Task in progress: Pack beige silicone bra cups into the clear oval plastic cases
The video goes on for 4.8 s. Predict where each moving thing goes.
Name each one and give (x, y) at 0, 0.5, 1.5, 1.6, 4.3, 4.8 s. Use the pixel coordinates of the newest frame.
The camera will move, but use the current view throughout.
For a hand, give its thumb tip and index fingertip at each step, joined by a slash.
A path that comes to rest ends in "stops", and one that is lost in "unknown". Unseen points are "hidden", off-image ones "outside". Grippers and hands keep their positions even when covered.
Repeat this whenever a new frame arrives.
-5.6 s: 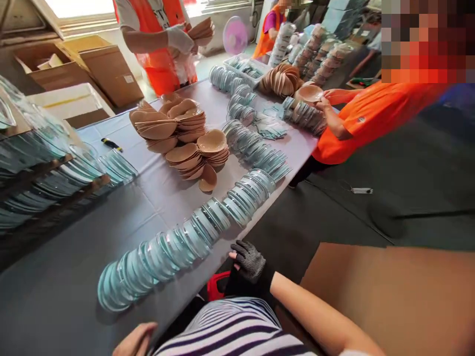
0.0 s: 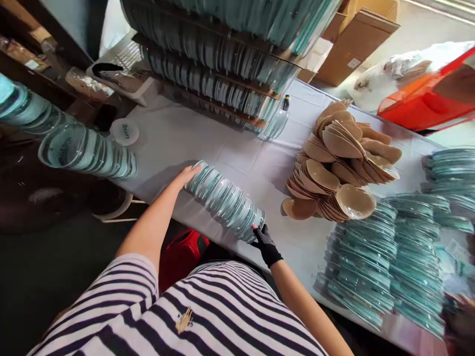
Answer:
row of clear oval plastic cases: (225, 201) (281, 246) stops
short stack of clear oval plastic cases: (88, 151) (88, 151) (88, 151) (88, 151) (88, 151) (129, 157)
tall stack of clear oval plastic cases: (30, 111) (30, 111) (30, 111) (30, 111) (14, 106) (11, 110)
left hand: (202, 167)/(198, 166) (246, 240)/(242, 233) (232, 240)/(228, 234) (206, 233)/(202, 231) outside/(11, 132) unknown
right hand: (254, 225)/(257, 219) (321, 253)/(321, 251) unknown

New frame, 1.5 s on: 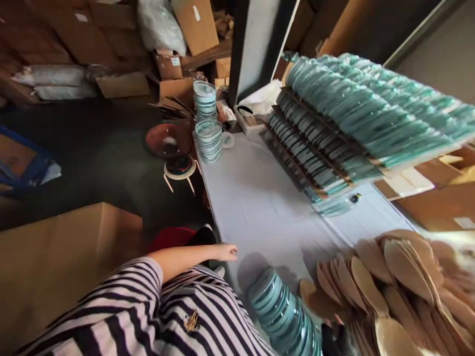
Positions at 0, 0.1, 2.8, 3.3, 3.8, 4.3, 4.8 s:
short stack of clear oval plastic cases: (210, 141) (210, 141) (210, 141) (226, 150) (222, 138) stops
left hand: (239, 259)/(238, 252) (225, 234)/(223, 231) (193, 106)/(194, 109) unknown

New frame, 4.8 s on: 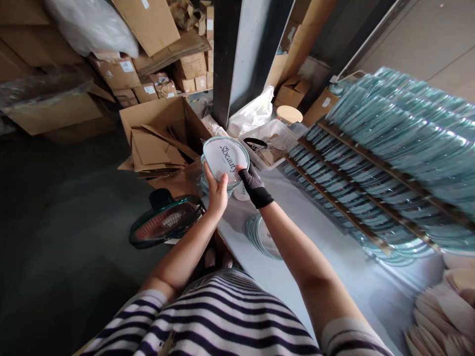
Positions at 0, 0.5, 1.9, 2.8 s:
short stack of clear oval plastic cases: (262, 235) (262, 235) (317, 254) (290, 254)
small bunch of clear oval plastic cases: (226, 160) (302, 217) hidden hidden
left hand: (224, 171)/(205, 158) (261, 206)/(257, 189) unknown
right hand: (237, 162)/(237, 152) (297, 238)/(307, 218) (331, 280)/(348, 263) (315, 282)/(312, 277)

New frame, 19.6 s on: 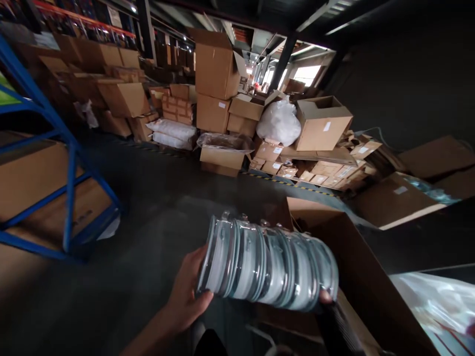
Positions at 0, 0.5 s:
tall stack of clear oval plastic cases: (269, 265) (222, 183)
left hand: (209, 287)/(210, 249) (205, 181)/(203, 177)

